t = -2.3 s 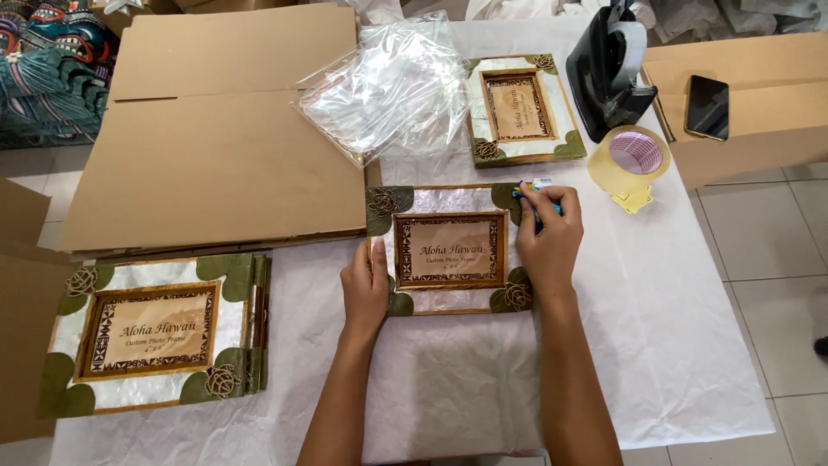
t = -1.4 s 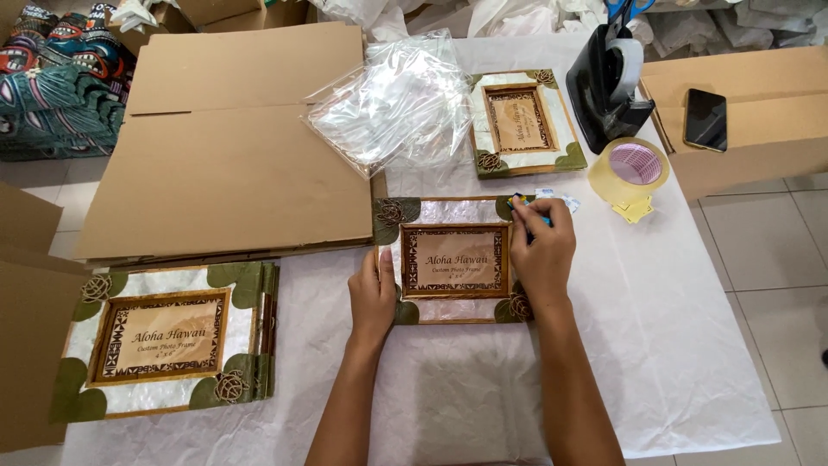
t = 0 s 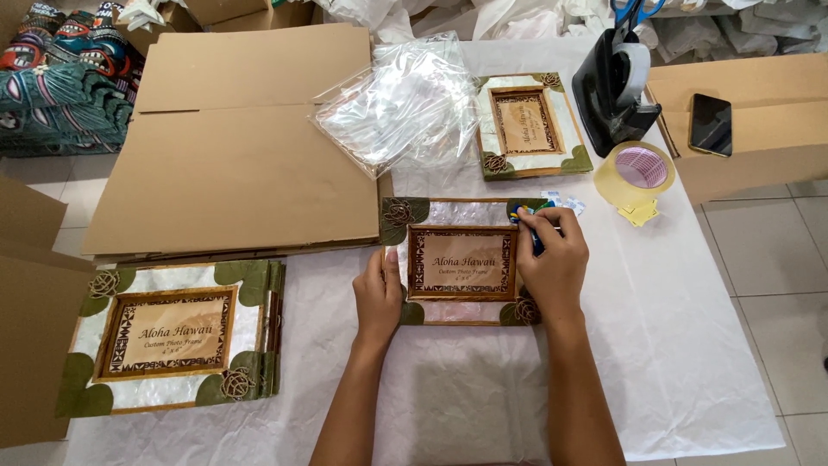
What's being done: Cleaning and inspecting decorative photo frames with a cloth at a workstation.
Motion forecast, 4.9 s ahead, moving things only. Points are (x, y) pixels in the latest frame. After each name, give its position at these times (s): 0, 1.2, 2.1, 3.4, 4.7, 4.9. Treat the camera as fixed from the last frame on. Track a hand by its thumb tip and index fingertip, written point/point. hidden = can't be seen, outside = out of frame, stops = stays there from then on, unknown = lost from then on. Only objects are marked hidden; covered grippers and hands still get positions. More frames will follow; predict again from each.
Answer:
blue multicolored cleaning cloth: (532, 225) (496, 222) (513, 204) (482, 213) (515, 213) (512, 209)
right hand: (525, 220)/(520, 212) (482, 234)/(475, 216) (509, 233)/(497, 203) (492, 231)/(488, 213) (500, 221)/(502, 208) (500, 224)/(491, 213)

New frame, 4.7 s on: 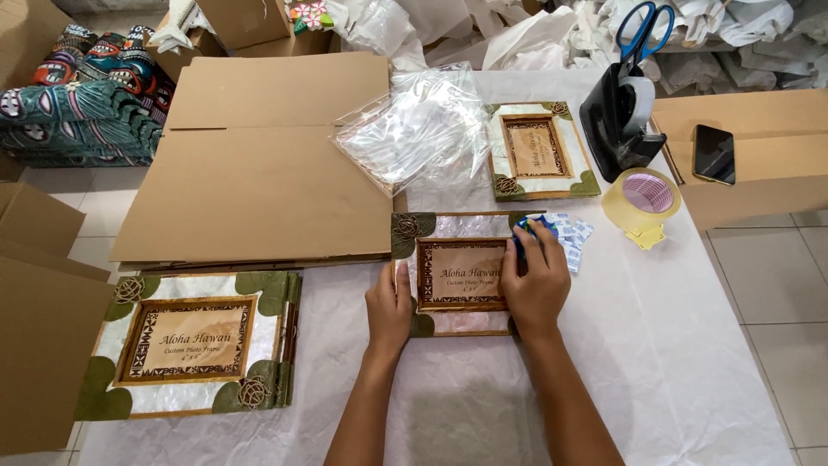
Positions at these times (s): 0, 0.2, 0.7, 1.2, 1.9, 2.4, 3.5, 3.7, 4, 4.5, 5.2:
blue multicolored cleaning cloth: (528, 233) (524, 228) (496, 237) (502, 226) (492, 240) (537, 246) (544, 259) (543, 267) (541, 283) (538, 299) (540, 285)
right hand: (513, 240)/(515, 228) (513, 243)/(505, 232) (500, 250)/(500, 235) (491, 254)/(483, 220) (494, 257)/(484, 249) (534, 250)/(521, 247) (538, 261)/(533, 241) (536, 272)/(528, 256) (538, 288)/(526, 272) (542, 305)/(527, 291) (539, 287)/(529, 271)

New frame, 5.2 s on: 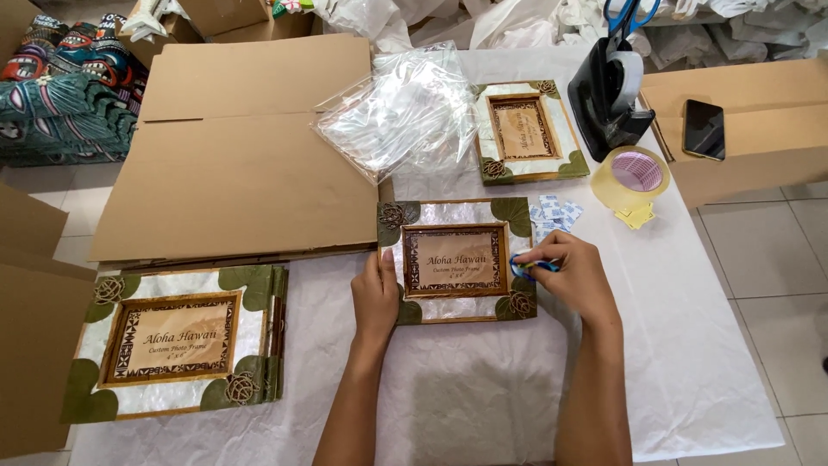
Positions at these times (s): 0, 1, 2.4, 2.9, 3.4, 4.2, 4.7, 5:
blue multicolored cleaning cloth: (530, 268) (546, 278) (538, 296) (522, 295) (525, 304) (492, 299) (466, 297) (453, 299)
left hand: (384, 249)/(391, 275) (377, 253)/(386, 274) (377, 252)/(390, 275) (373, 255)/(389, 276) (371, 259)/(392, 269) (382, 252)/(389, 238) stops
right hand: (529, 270)/(519, 255) (544, 283)/(539, 269) (537, 298)/(530, 286) (522, 298)/(512, 284) (523, 309)/(515, 294) (492, 304)/(482, 295) (465, 305)/(454, 298) (451, 308)/(440, 302)

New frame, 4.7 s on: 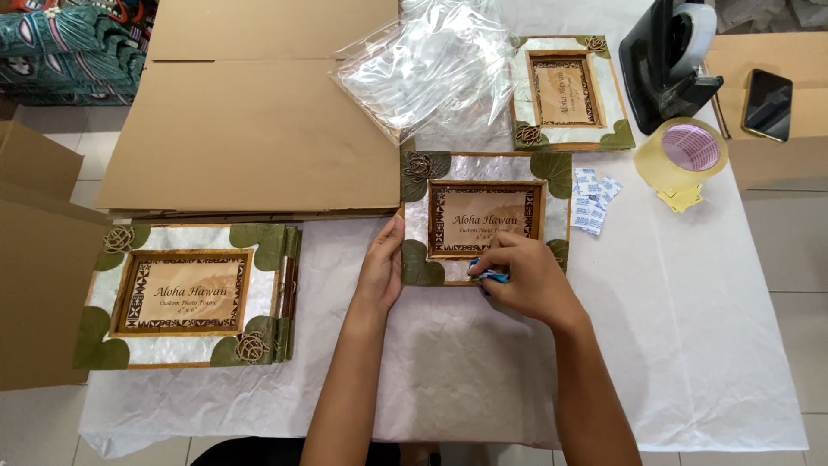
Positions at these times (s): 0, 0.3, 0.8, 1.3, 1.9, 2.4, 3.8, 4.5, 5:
blue multicolored cleaning cloth: (488, 273) (474, 274) (467, 276) (444, 264) (415, 259) (437, 240) (424, 252) (431, 246) (405, 199)
left hand: (397, 219)/(405, 204) (399, 217)/(409, 202) (400, 215)/(410, 200) (402, 214)/(412, 199) (403, 216)/(413, 201) (404, 213)/(415, 196) (407, 221)/(410, 206) (435, 241)/(403, 214) (394, 203)/(396, 186)
right hand: (485, 281)/(475, 273) (470, 283)/(460, 276) (466, 284)/(455, 285) (445, 270)/(428, 264) (430, 272)/(410, 270) (442, 247)/(426, 240) (448, 244)/(452, 207) (562, 187)/(550, 220) (559, 185)/(549, 214)

